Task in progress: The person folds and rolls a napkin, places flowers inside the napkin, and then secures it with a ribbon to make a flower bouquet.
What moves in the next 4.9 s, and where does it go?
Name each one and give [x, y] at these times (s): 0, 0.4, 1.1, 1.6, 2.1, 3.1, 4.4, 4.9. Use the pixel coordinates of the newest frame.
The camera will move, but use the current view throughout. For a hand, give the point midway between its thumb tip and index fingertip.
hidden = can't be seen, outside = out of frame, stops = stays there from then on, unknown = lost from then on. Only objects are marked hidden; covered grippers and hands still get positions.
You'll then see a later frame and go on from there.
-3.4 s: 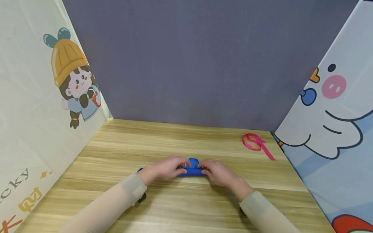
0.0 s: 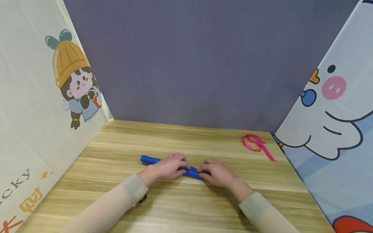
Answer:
left hand: [190, 173] [190, 172] [190, 171] [191, 170] [195, 172] [194, 176] stops
right hand: [200, 176] [201, 174] [200, 173] [200, 173] [199, 175] [197, 181] [244, 152] [257, 150]

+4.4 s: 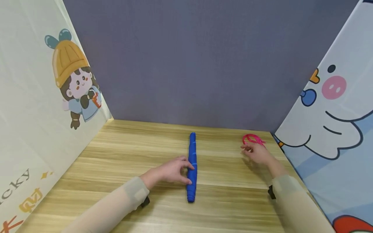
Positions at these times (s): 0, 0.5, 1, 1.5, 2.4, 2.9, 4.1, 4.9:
pink ribbon: [253, 139] [252, 141] [253, 142] [250, 141] [219, 145] [209, 145] [201, 143] [198, 146]
left hand: [194, 178] [194, 178] [194, 178] [194, 179] [197, 160] [206, 144] [195, 144] [186, 143]
right hand: [244, 151] [257, 150] [258, 154] [253, 150] [223, 145] [213, 146] [210, 147] [216, 151]

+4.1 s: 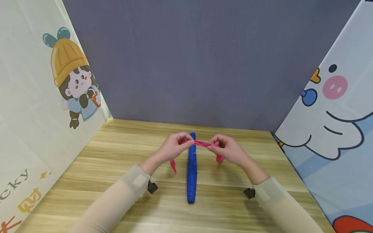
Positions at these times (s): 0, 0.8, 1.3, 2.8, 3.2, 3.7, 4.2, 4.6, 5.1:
pink ribbon: [202, 144] [198, 147] [198, 147] [197, 140] [196, 128] [196, 133] [197, 141] [198, 146] [198, 149]
left hand: [195, 144] [186, 143] [184, 146] [179, 140] [187, 136] [192, 141] [192, 148] [192, 150] [192, 153]
right hand: [211, 147] [216, 151] [216, 150] [219, 143] [209, 136] [199, 141] [196, 147] [197, 151] [197, 154]

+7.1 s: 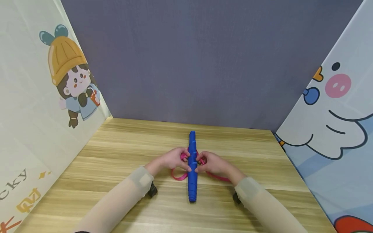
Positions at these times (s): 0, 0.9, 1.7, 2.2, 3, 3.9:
pink ribbon: [199, 159] [199, 168] [199, 174] [198, 167] [198, 164] [198, 163]
left hand: [192, 164] [191, 173] [190, 180] [181, 167] [170, 161] [164, 159]
right hand: [197, 167] [197, 176] [196, 183] [205, 172] [216, 168] [222, 165]

